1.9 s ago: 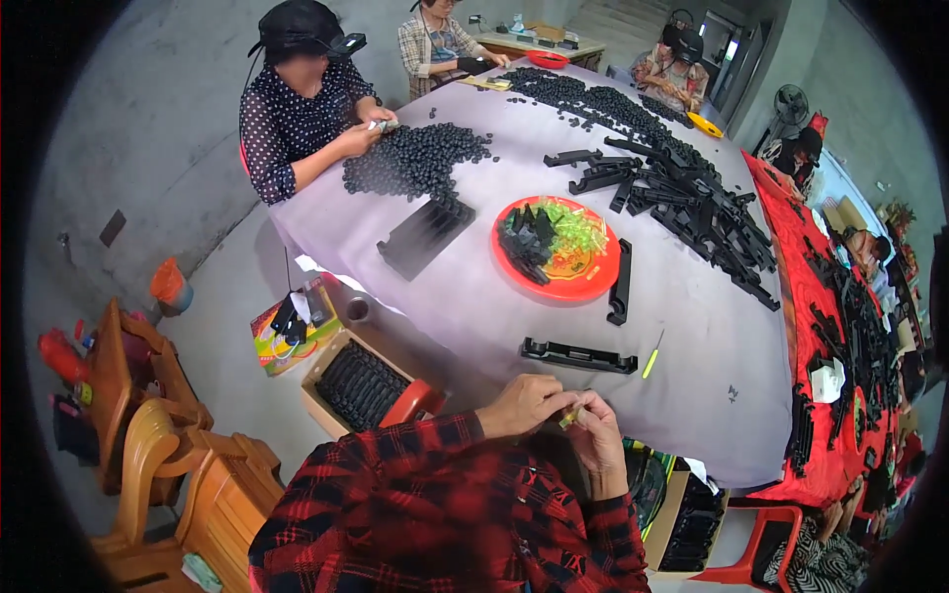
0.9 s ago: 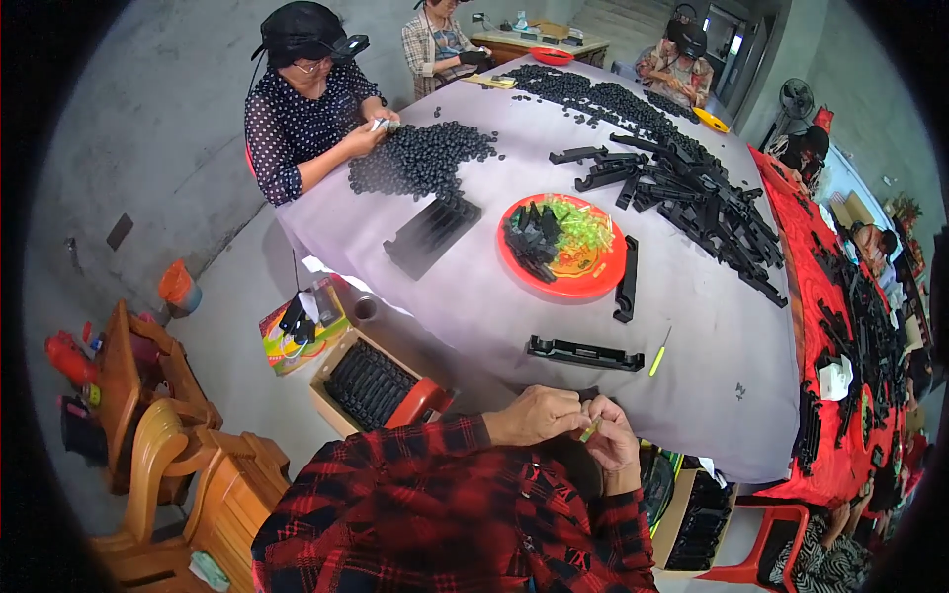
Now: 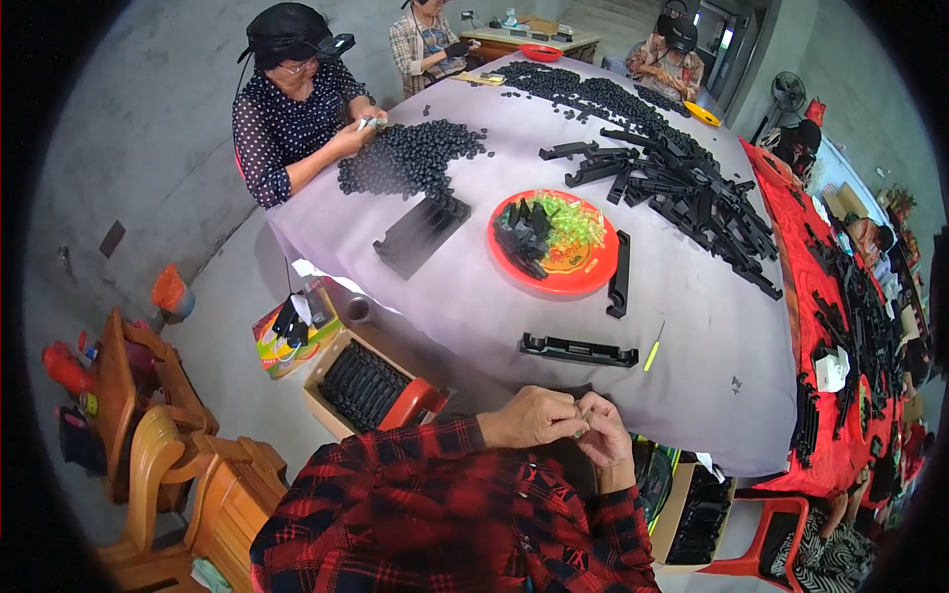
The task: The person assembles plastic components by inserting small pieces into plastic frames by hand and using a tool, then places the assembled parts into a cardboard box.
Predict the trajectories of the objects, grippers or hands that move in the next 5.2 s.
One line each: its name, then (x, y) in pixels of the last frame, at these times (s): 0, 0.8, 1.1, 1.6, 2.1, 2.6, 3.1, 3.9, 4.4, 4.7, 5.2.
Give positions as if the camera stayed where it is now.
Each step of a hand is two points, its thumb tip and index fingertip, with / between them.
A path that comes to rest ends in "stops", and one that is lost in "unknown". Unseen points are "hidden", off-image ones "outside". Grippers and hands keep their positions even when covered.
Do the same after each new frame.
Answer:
small green level vial: (583, 417) (587, 413) (587, 411) (585, 410) (582, 409) (583, 406) (583, 414) (623, 374) (582, 349) (571, 355) hidden
left hand: (581, 428)/(568, 423) (581, 420)/(575, 420) (580, 418)/(576, 420) (582, 419)/(572, 419) (581, 425)/(566, 417) (582, 420)/(568, 415) (583, 428)/(563, 417) (566, 364)/(577, 339) (548, 361)/(564, 336) (548, 365)/(557, 341) (552, 366)/(556, 342)
right hand: (588, 414)/(586, 413) (592, 406)/(588, 405) (591, 404)/(587, 404) (593, 403)/(588, 401) (589, 407)/(588, 402) (587, 404)/(586, 401) (590, 409)/(586, 404) (630, 369)/(633, 355) (586, 355)/(583, 339) (585, 362)/(577, 346) (587, 378)/(573, 350)

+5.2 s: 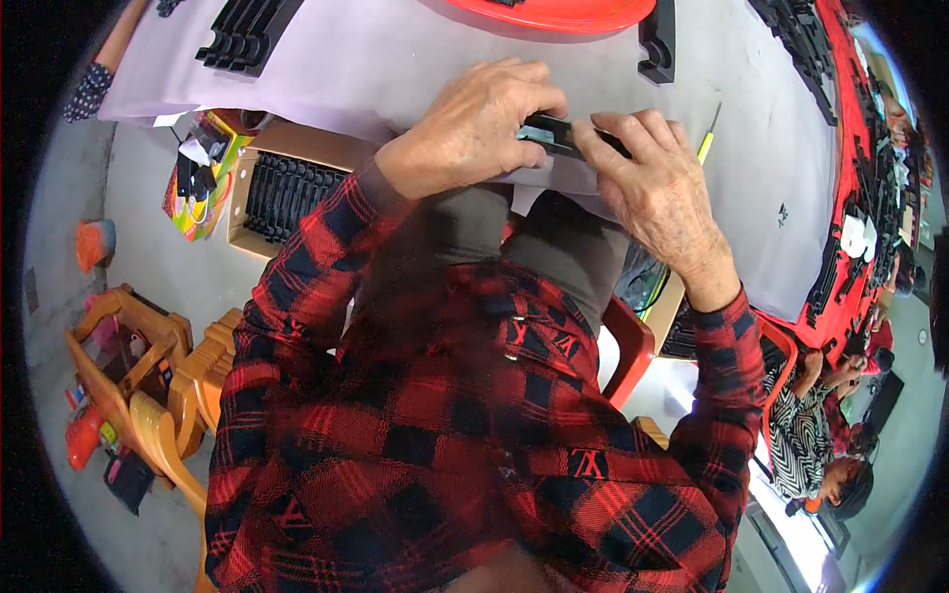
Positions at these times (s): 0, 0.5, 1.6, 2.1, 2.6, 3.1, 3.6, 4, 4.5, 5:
right hand: (601, 176)/(580, 131) (614, 184)/(569, 138) (608, 158)/(578, 140) (599, 162)/(577, 144) (610, 163)/(591, 140) (598, 162)/(574, 135) (605, 171)/(583, 148) (601, 158)/(576, 135) (604, 167)/(574, 134) (640, 157)/(631, 111)

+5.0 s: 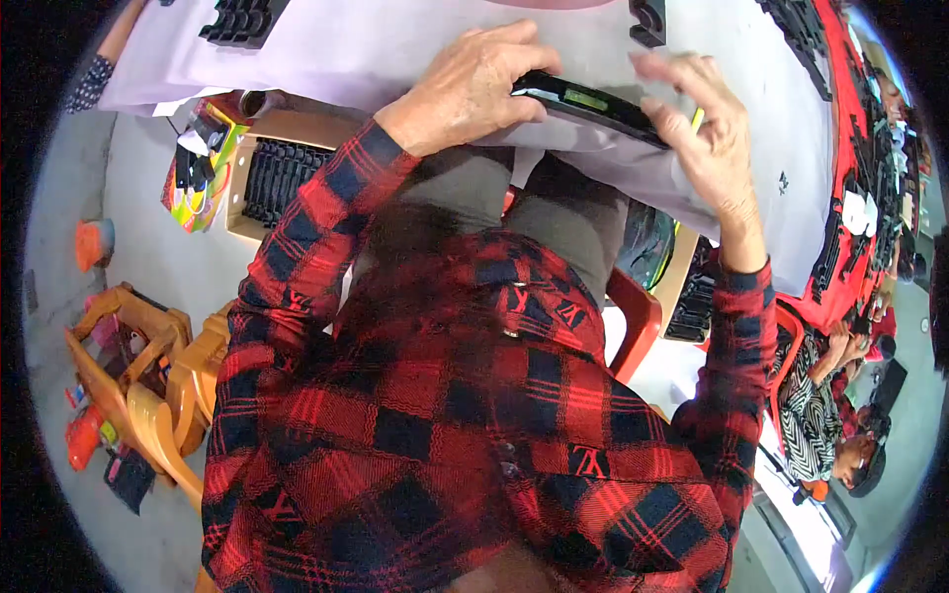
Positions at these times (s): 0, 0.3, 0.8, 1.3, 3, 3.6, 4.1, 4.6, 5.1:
black plastic frame: (586, 105) (572, 100) (566, 95) (589, 106) (601, 111) (628, 108) stops
small green level vial: (586, 99) (578, 98) (584, 99) (591, 100) (588, 101) (616, 100) stops
yellow-handled pick tool: (697, 119) (697, 119) (697, 119) (697, 119) (700, 116) (715, 134) (648, 103) stops
left hand: (538, 109)/(549, 70) (541, 109)/(560, 68) (553, 110)/(560, 74) (541, 112)/(555, 71) (561, 113)/(568, 75) (592, 118)/(597, 87) (594, 124)/(601, 92) (603, 119)/(608, 83) (601, 120)/(605, 86)
right hand: (642, 114)/(631, 70) (595, 143)/(586, 107) (590, 135)/(579, 107) (650, 146)/(650, 129) (697, 87)/(713, 95) (759, 86)/(748, 92) (742, 47)/(712, 95) (731, 35)/(694, 77) (767, 61)/(713, 92)

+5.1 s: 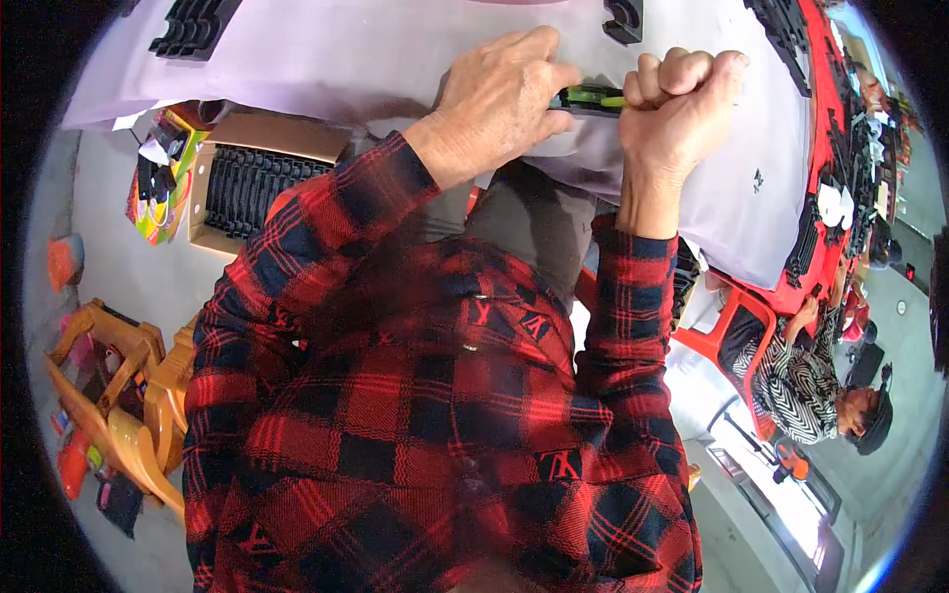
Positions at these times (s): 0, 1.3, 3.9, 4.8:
black plastic frame: (587, 101) (587, 97) (590, 124) (583, 185)
small green level vial: (586, 95) (588, 91) (579, 117) (577, 162)
yellow-handled pick tool: (615, 101) hidden (696, 127) (693, 133)
left hand: (563, 120)/(568, 84) (564, 113)/(565, 84) (551, 138)/(552, 107) (542, 175)/(575, 139)
right hand: (748, 59)/(687, 91) (731, 26)/(679, 69) (715, 43)/(705, 62) (612, 216)/(595, 178)

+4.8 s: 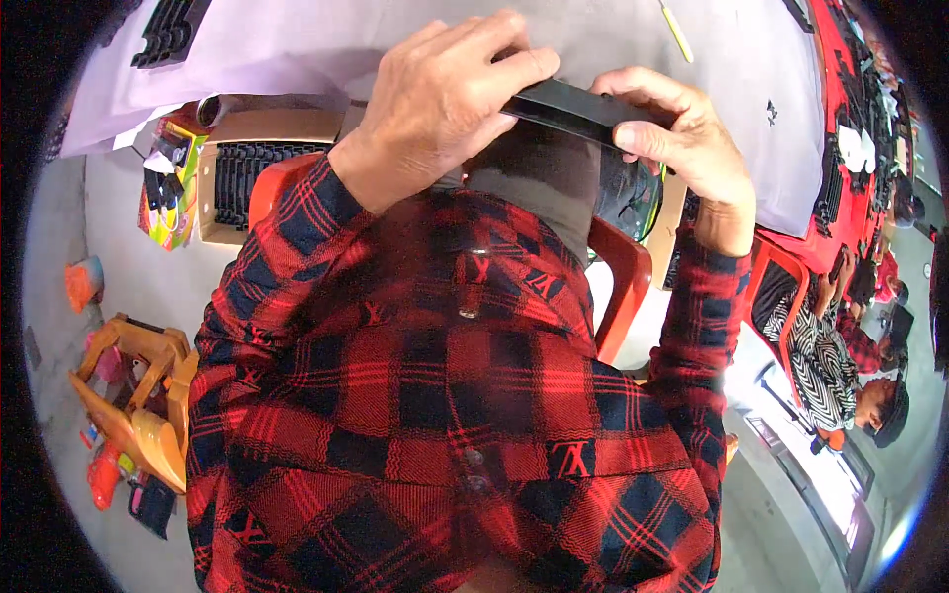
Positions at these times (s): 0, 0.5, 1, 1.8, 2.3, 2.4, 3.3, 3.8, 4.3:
black plastic frame: (571, 111) (565, 114) (575, 141) (561, 127) (550, 119) stops
small green level vial: (559, 86) (561, 113) (570, 140) (560, 133) (552, 119) (548, 119) (549, 118) (555, 117) (560, 117)
left hand: (524, 105)/(550, 60) (506, 104)/(532, 54) (526, 109)/(551, 96) (572, 115)/(596, 86) (523, 83)/(535, 44) (514, 93)/(526, 55) (513, 101)/(520, 58) (522, 101)/(531, 55) (498, 127)/(511, 63)
right hand: (608, 141)/(587, 107) (578, 152)/(600, 104) (561, 165)/(590, 125) (548, 173)/(571, 131) (561, 162)/(586, 127) (561, 160)/(585, 127) (560, 160)/(582, 128) (566, 160)/(578, 123) (568, 160)/(579, 122)

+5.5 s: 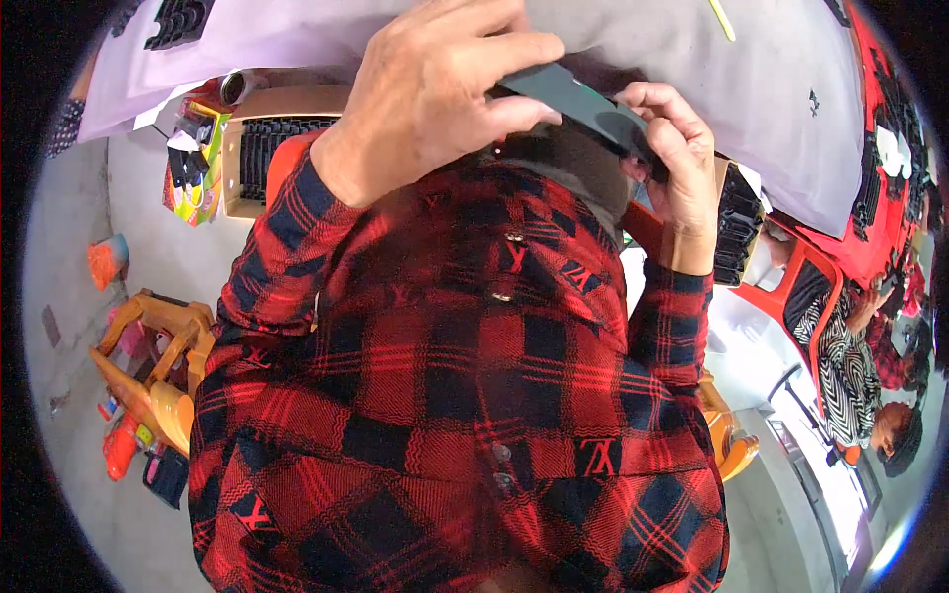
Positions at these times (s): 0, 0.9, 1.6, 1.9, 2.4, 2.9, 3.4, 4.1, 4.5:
black plastic frame: (581, 107) (587, 0) outside outside outside stops
yellow-handled pick tool: (722, 18) (722, 18) (718, 19) outside outside outside outside outside hidden
left hand: (524, 98)/(544, 51) (536, 17)/outside (543, 4)/outside (565, 8)/outside (560, 19)/outside (562, 22)/outside (564, 18)/outside stops
right hand: (646, 124)/(627, 96) outside/(678, 12) outside outside unknown

